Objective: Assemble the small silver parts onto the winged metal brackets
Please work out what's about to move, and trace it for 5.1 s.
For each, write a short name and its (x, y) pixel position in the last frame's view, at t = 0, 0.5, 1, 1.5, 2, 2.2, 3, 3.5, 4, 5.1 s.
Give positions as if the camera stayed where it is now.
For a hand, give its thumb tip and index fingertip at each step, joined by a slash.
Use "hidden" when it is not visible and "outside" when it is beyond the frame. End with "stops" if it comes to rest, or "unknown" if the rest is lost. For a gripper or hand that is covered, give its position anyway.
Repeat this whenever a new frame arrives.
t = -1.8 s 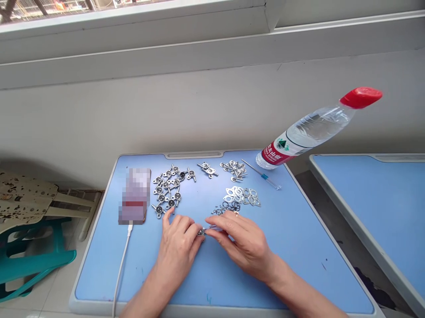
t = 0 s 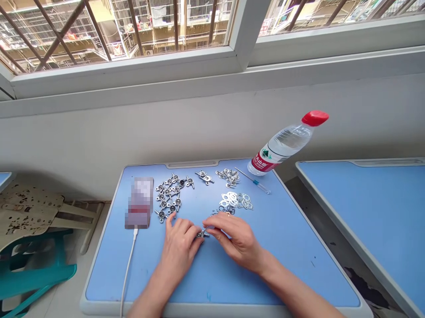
small hex key: (205, 231) (205, 230) (208, 229) (211, 228) (211, 232) (215, 229) (213, 230) stops
left hand: (199, 234)/(201, 235) (198, 235)/(203, 226) (201, 234)/(205, 235) (199, 235)/(205, 235) (202, 237)/(205, 237) (202, 237)/(206, 236) (201, 235)/(205, 235) (201, 237)/(206, 237) (202, 237)/(207, 236) (204, 241)/(206, 238)
right hand: (211, 228)/(201, 227) (216, 229)/(201, 225) (223, 232)/(204, 231) (225, 229)/(205, 227) (223, 229)/(208, 231) (219, 225)/(214, 230) (219, 224)/(208, 225) (214, 228)/(206, 229) (220, 223)/(214, 229) (219, 229)/(205, 227)

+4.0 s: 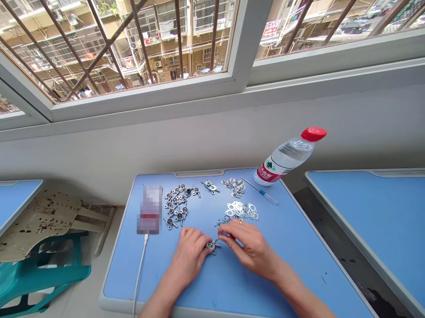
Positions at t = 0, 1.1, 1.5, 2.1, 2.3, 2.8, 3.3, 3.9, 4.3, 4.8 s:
right hand: (223, 232)/(218, 238) (223, 238)/(209, 235) (225, 238)/(210, 235) (225, 237)/(211, 236) (225, 237)/(211, 235) (225, 235)/(212, 233) (222, 234)/(217, 239) (223, 236)/(210, 232) (224, 235)/(217, 239) (220, 236)/(218, 239)

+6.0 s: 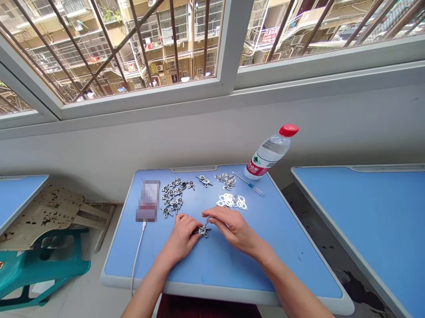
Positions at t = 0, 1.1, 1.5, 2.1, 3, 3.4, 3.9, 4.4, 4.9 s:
right hand: (212, 217)/(203, 217) (207, 222)/(200, 225) (205, 229)/(192, 233) (204, 226)/(193, 222) (204, 230)/(193, 231) (204, 225)/(201, 231) (206, 224)/(192, 220) (207, 224)/(193, 222) (206, 224)/(197, 225)

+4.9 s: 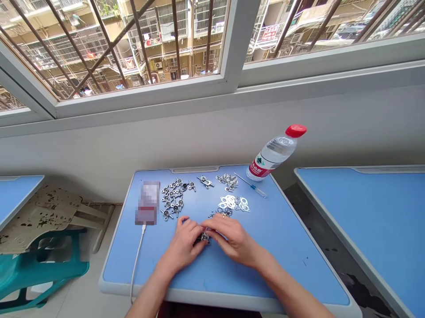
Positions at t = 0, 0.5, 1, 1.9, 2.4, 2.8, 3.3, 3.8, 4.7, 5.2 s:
winged metal bracket: (205, 237) (203, 239) (203, 239) (205, 238) (205, 238) (204, 238) (204, 239) (202, 240) (186, 181) (188, 179)
small hex key: hidden hidden hidden (211, 231) (213, 228) hidden hidden hidden (223, 215) (226, 214)
left hand: (204, 239)/(205, 240) (202, 238)/(204, 241) (203, 236)/(204, 242) (203, 239)/(208, 237) (204, 238)/(208, 237) (203, 239)/(205, 240) (202, 240)/(205, 241) (203, 237)/(205, 242) (189, 185)/(191, 183) (189, 174)/(189, 170)
right hand: (209, 229)/(199, 231) (210, 233)/(199, 239) (208, 233)/(201, 240) (215, 224)/(209, 230) (211, 226)/(213, 232) (211, 230)/(208, 235) (208, 231)/(205, 237) (206, 233)/(201, 240) (235, 207)/(231, 207) (237, 206)/(232, 207)

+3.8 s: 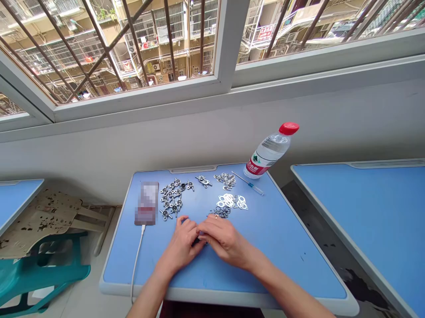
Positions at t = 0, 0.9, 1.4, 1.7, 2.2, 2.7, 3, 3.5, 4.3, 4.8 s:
winged metal bracket: (201, 238) (184, 182) (187, 179) (188, 178) stops
small hex key: hidden (219, 213) (223, 212) (226, 209) (233, 204) (252, 200) (256, 201) hidden hidden hidden
winged metal bracket: (189, 185) (189, 185) (189, 185) (193, 188) (199, 205) (204, 232) (207, 235) stops
flat silver ring plate: hidden hidden hidden hidden hidden hidden hidden hidden (212, 220) (207, 230)
left hand: (201, 236)/(204, 241) (187, 185)/(189, 183) (187, 174)/(187, 171) (188, 188)/(195, 185) (195, 204)/(198, 203) (208, 234)/(202, 233) (207, 212)/(204, 215) (198, 203)/(198, 209) (197, 205)/(196, 214) (201, 211)/(201, 218)
right hand: (203, 231)/(199, 239) (231, 204)/(228, 205) (233, 203)/(229, 205) (236, 200)/(232, 200) (243, 195)/(239, 194) (256, 186)/(249, 188) (259, 182)/(254, 185) (242, 185)/(240, 189) (219, 215)/(217, 220) (218, 225)/(211, 232)

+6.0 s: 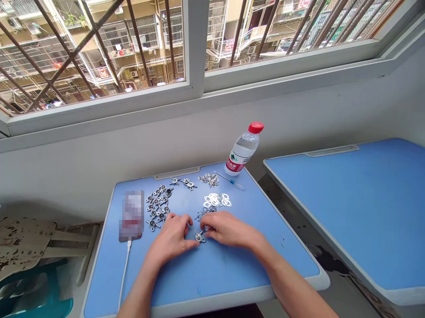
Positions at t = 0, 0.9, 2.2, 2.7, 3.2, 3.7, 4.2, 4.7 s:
left hand: (197, 241)/(193, 232) (192, 226)/(190, 221) (192, 227)/(191, 225) (192, 227)/(192, 225) (189, 223)/(189, 223) (191, 229)/(194, 233) (190, 230)/(194, 234) (191, 241)/(203, 245)
right hand: (208, 232)/(203, 233) (216, 213)/(213, 214) (216, 213)/(210, 215) (216, 218)/(216, 223) (203, 226)/(197, 232) (208, 230)/(203, 234) (205, 235)/(200, 238) (207, 232)/(201, 235)

